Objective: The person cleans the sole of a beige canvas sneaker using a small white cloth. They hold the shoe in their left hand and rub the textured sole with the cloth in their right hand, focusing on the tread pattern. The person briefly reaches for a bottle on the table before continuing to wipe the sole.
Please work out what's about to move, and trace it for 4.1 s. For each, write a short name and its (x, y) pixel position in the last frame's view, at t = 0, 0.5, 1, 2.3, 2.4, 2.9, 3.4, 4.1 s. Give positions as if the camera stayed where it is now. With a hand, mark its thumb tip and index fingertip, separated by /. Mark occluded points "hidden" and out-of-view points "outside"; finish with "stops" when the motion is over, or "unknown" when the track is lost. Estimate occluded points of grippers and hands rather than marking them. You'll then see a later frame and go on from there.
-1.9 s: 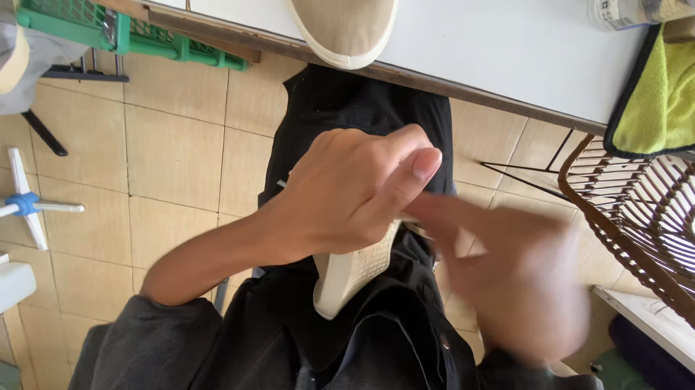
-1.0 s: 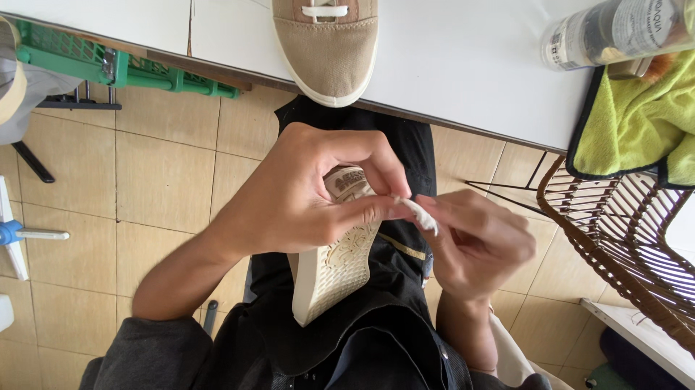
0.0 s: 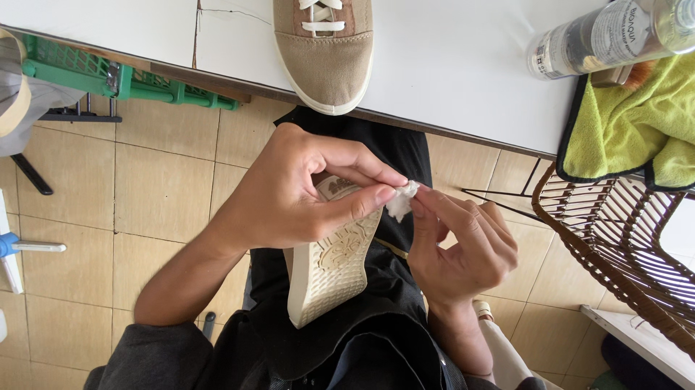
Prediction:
beige canvas sneaker: (335, 249) (326, 249) (316, 242) (335, 264) (336, 267) (338, 273) (332, 270) (324, 288)
small white cloth: (402, 199) (398, 205) (384, 227) (420, 218) (392, 234) (383, 235) (375, 236) (352, 250)
left hand: (395, 199)/(408, 188) (391, 224)/(387, 205) (348, 190)/(389, 183) (377, 214)/(363, 229) (375, 216)/(369, 230) (391, 229)/(367, 219) (365, 218)/(365, 228) (355, 239)/(363, 238)
right hand: (415, 194)/(423, 193) (399, 207)/(401, 215) (400, 225)/(395, 233) (433, 220)/(430, 212) (410, 236)/(398, 230) (389, 232)/(369, 232) (401, 233)/(375, 230) (379, 250)/(361, 247)

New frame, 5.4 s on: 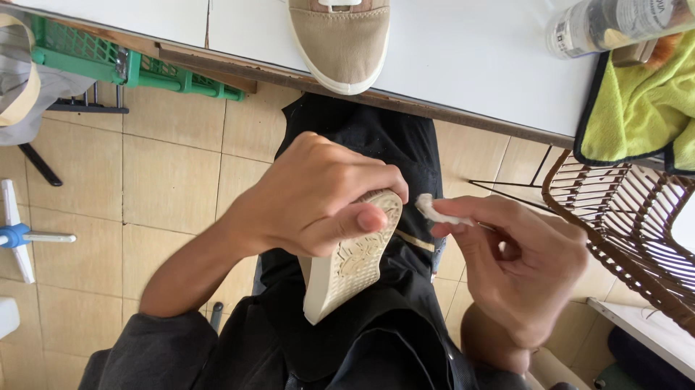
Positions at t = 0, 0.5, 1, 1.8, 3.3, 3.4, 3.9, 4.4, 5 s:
beige canvas sneaker: (347, 251) (331, 236) (341, 235) (334, 227) (343, 221) (343, 218) (346, 230) (342, 213) (346, 224)
small white cloth: (434, 211) (383, 222) (380, 219) (375, 214) (387, 208) (389, 204) (386, 200) (382, 196) (377, 203)
left hand: (379, 219)/(396, 205) (355, 194)/(381, 190) (392, 192)/(362, 185) (363, 177)/(373, 182) (368, 179)/(376, 178) (369, 173)/(378, 173) (391, 185)/(365, 185) (361, 170)/(378, 170) (384, 183)/(376, 173)
right hand: (455, 205)/(445, 199) (395, 211)/(381, 213) (401, 207)/(374, 210) (390, 206)/(381, 204) (398, 200)/(384, 197) (399, 196)/(391, 191) (391, 196)/(379, 213) (398, 191)/(387, 184) (393, 191)/(375, 193)

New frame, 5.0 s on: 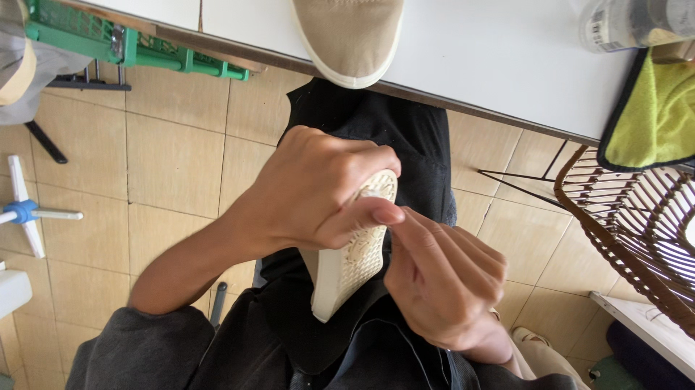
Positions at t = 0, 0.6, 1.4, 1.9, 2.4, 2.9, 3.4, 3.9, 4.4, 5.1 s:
beige canvas sneaker: (350, 247) (340, 247) (349, 257) (334, 257) (338, 257) (346, 257) (346, 254) (350, 252) (344, 251) (345, 239)
small white cloth: (384, 218) (379, 224) (364, 205) (371, 237) (369, 240) (377, 241) (377, 239) (373, 240) (370, 240) (369, 223)
left hand: (393, 214)/(385, 185) (359, 216)/(379, 185) (381, 238)/(363, 195) (315, 239)/(380, 196) (360, 232)/(380, 189) (367, 222)/(389, 195) (342, 223)/(389, 194) (372, 236)/(382, 184) (342, 223)/(382, 189) (342, 206)/(379, 176)
right hand: (402, 208)/(383, 211) (392, 210)/(381, 215) (400, 217)/(380, 218) (395, 234)/(381, 235) (406, 233)/(381, 235) (408, 244)/(386, 236) (394, 238)/(387, 235) (411, 236)/(381, 232) (386, 233)/(381, 235) (388, 219)/(378, 219)

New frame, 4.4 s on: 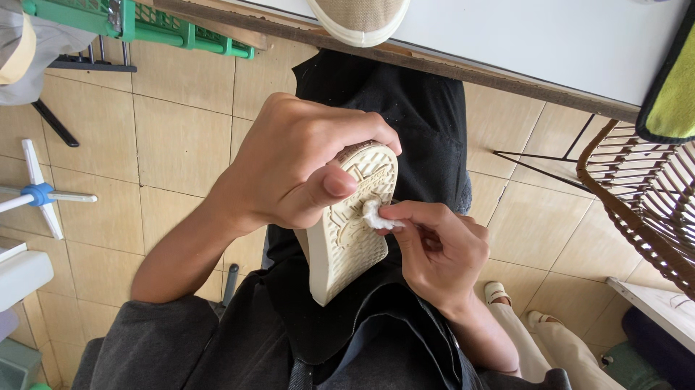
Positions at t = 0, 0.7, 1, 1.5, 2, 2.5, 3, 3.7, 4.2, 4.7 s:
beige canvas sneaker: (347, 222) (348, 211) (340, 213) (345, 214) (343, 217) (346, 217) (344, 216) (346, 218) (345, 206) (349, 215)
small white cloth: (377, 216) (376, 198) (372, 206) (367, 207) (377, 211) (408, 199) (385, 209) (372, 204) (392, 195) (373, 208)
left hand: (342, 185)/(390, 158) (343, 167)/(386, 144) (327, 170)/(382, 144) (377, 176)/(370, 148) (373, 176)/(383, 153) (365, 184)/(403, 152) (367, 173)/(395, 149) (398, 155)/(370, 169) (369, 142)/(390, 149) (397, 159)/(380, 153)
right hand: (394, 208)/(389, 211) (397, 194)/(386, 194) (392, 202)/(381, 202) (400, 194)/(381, 202) (409, 199)/(389, 204) (436, 191)/(416, 185) (409, 201)/(396, 203) (385, 201)/(382, 208) (401, 189)/(393, 191) (383, 209)/(390, 209)

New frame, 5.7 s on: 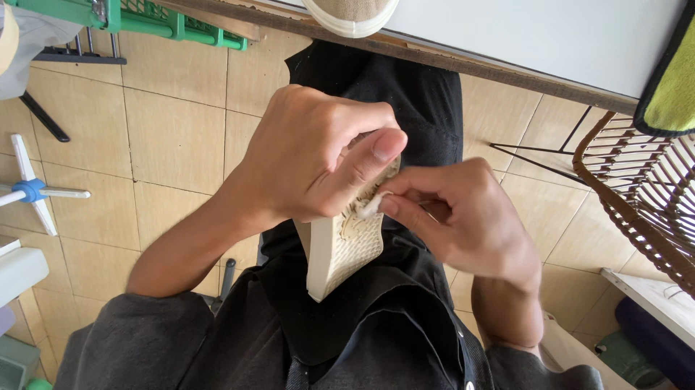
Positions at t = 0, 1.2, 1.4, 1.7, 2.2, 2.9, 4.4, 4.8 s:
small white cloth: (371, 205) (366, 204) (378, 209) (370, 221) (370, 212) (376, 229) (388, 220) (382, 225)
left hand: (396, 143)/(351, 168) (366, 140)/(382, 151) (360, 141)/(396, 149) (367, 142)/(397, 152) (400, 140)/(359, 165) (378, 162)/(400, 160) (364, 161)/(403, 159) (383, 165)/(405, 157)
right hand: (378, 204)/(380, 213) (376, 203)/(374, 211) (391, 206)/(383, 197) (399, 208)/(380, 212) (402, 206)/(378, 216) (407, 216)/(386, 222) (415, 208)/(399, 208) (414, 219)/(395, 218)

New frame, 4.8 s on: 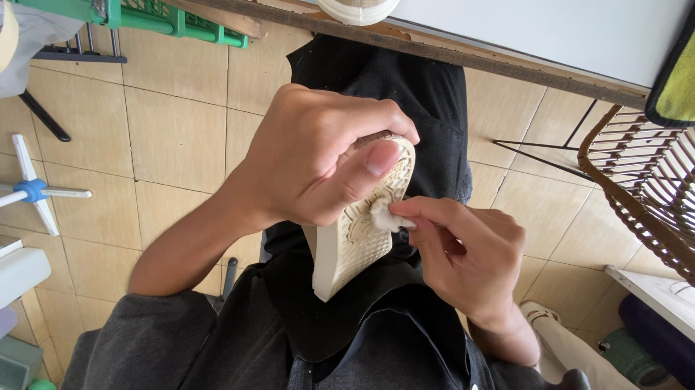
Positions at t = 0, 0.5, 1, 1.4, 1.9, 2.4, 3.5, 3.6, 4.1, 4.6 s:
beige canvas sneaker: (351, 219) (355, 200) (355, 207) (332, 212) (330, 223) (336, 222) (342, 214) (343, 215) (337, 208) (353, 200)
small white cloth: (387, 217) (408, 200) (368, 197) (356, 200) (360, 211) (365, 212) (370, 203) (365, 200) (423, 174) (450, 162)
left hand: (392, 149)/(411, 145) (364, 111)/(400, 129) (384, 129)/(395, 130) (324, 136)/(372, 134) (346, 146)/(376, 140) (375, 151)/(379, 148) (376, 149)/(384, 135) (387, 149)/(384, 133) (363, 144)/(440, 160) (454, 166)/(438, 159)
right hand: (419, 210)/(400, 209) (446, 201)/(426, 197) (401, 195)/(381, 195) (379, 196)/(365, 193) (394, 207)/(374, 206) (390, 201)/(379, 204) (404, 199)/(384, 196) (387, 195)/(378, 190) (425, 186)/(425, 176) (444, 171)/(442, 150)

